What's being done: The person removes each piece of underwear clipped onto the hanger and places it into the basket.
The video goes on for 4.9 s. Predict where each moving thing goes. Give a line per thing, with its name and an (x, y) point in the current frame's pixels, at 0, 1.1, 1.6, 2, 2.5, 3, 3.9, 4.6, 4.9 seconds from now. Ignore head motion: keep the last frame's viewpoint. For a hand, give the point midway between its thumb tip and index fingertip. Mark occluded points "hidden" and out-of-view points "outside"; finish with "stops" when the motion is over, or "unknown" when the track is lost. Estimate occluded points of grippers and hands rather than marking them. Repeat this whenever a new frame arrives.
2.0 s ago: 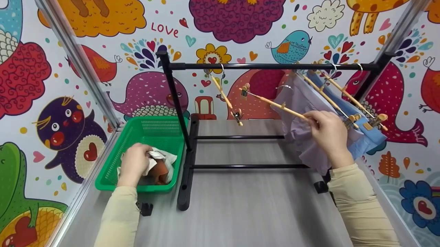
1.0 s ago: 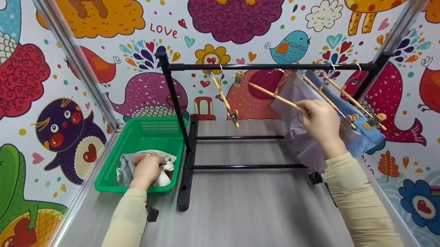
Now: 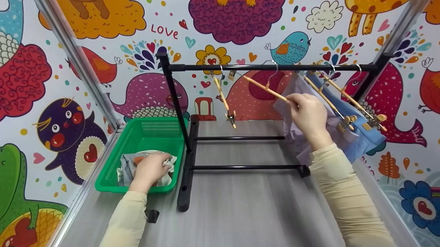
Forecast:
wooden clip hanger: (266, 89) (258, 92) stops
lilac underwear: (297, 130) (297, 130) (297, 130) (297, 130) (297, 130) (297, 130) (297, 130) (310, 130) (310, 131)
left hand: (171, 165) (192, 164) (199, 163) (208, 165) (218, 164) (226, 165) (236, 161) (242, 158) (244, 157)
right hand: (287, 103) (276, 105) (276, 106) (277, 107) (282, 106) (294, 104) (320, 109) (325, 116) (327, 118)

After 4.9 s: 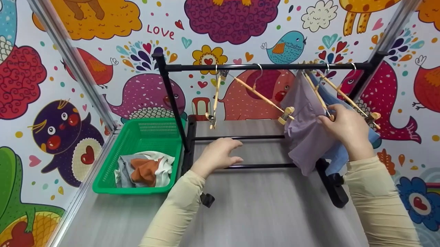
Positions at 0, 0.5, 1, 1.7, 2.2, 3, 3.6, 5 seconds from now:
wooden clip hanger: (317, 93) (316, 92) (312, 92) (304, 95) (285, 115) (268, 140) (261, 146) (246, 144)
lilac underwear: (306, 128) (307, 128) (305, 128) (298, 128) (288, 143) (277, 156) (268, 161) (246, 159)
left hand: (242, 156) (244, 152) (244, 145) (243, 137) (235, 141) (225, 141) (225, 142) (207, 146)
right hand: (323, 116) (330, 115) (332, 112) (329, 117) (316, 135) (296, 154) (290, 158) (274, 150)

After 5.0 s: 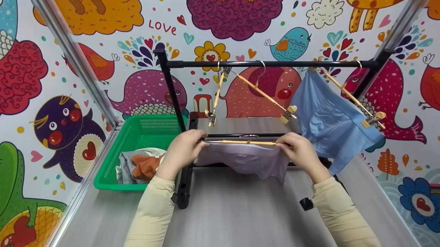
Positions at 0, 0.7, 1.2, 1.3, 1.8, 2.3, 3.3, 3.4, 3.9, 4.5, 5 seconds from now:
wooden clip hanger: (247, 143) (242, 153) (239, 157) (239, 157) (240, 157) (238, 156) stops
lilac underwear: (247, 159) (241, 167) (240, 171) (240, 171) (240, 171) (238, 175) stops
left hand: (208, 144) (205, 155) (204, 160) (203, 160) (204, 160) (201, 159) (200, 157) (201, 157) (207, 155) (217, 160) (218, 161)
right hand: (276, 148) (269, 157) (265, 161) (265, 162) (265, 161) (263, 161) stops

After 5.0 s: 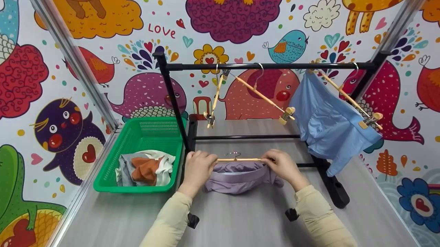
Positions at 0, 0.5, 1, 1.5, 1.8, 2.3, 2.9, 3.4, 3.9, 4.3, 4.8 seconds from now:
right hand: (260, 164) (260, 165) (262, 163) (270, 162) (271, 163) (270, 163) (271, 159) (271, 159) (267, 157) (261, 159) (257, 163)

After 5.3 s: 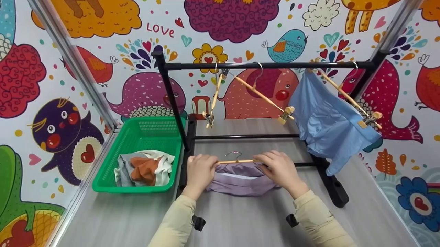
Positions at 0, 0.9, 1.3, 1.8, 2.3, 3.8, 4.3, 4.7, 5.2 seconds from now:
wooden clip hanger: (237, 161) (240, 163) (242, 162) (250, 161) (260, 159) (261, 161) (261, 161) (263, 160) (266, 160)
left hand: (219, 165) (221, 167) (223, 165) (227, 165) (235, 175) (240, 187) (239, 190) (237, 190) (233, 188)
right hand: (255, 165) (259, 165) (261, 164) (268, 166) (277, 167) (278, 169) (279, 170) (280, 169) (282, 169)

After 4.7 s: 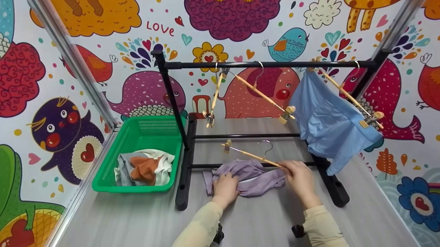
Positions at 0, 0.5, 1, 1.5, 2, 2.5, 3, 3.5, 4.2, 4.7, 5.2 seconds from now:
wooden clip hanger: (263, 160) (266, 159) (270, 159) (274, 156) (278, 151) (284, 143) (289, 138) (293, 136) (301, 128) (303, 122) (303, 113)
lilac underwear: (245, 178) (247, 179) (250, 179) (242, 181) (222, 172) (203, 156) (177, 146) (150, 143) (146, 157) (156, 160) (148, 157)
left hand: (237, 189) (233, 188) (231, 183) (225, 168) (213, 151) (191, 137) (159, 126) (124, 121) (127, 136) (146, 148) (159, 165)
right hand: (280, 169) (283, 168) (287, 168) (291, 166) (296, 161) (303, 154) (307, 149) (312, 147) (320, 140) (322, 132) (324, 124)

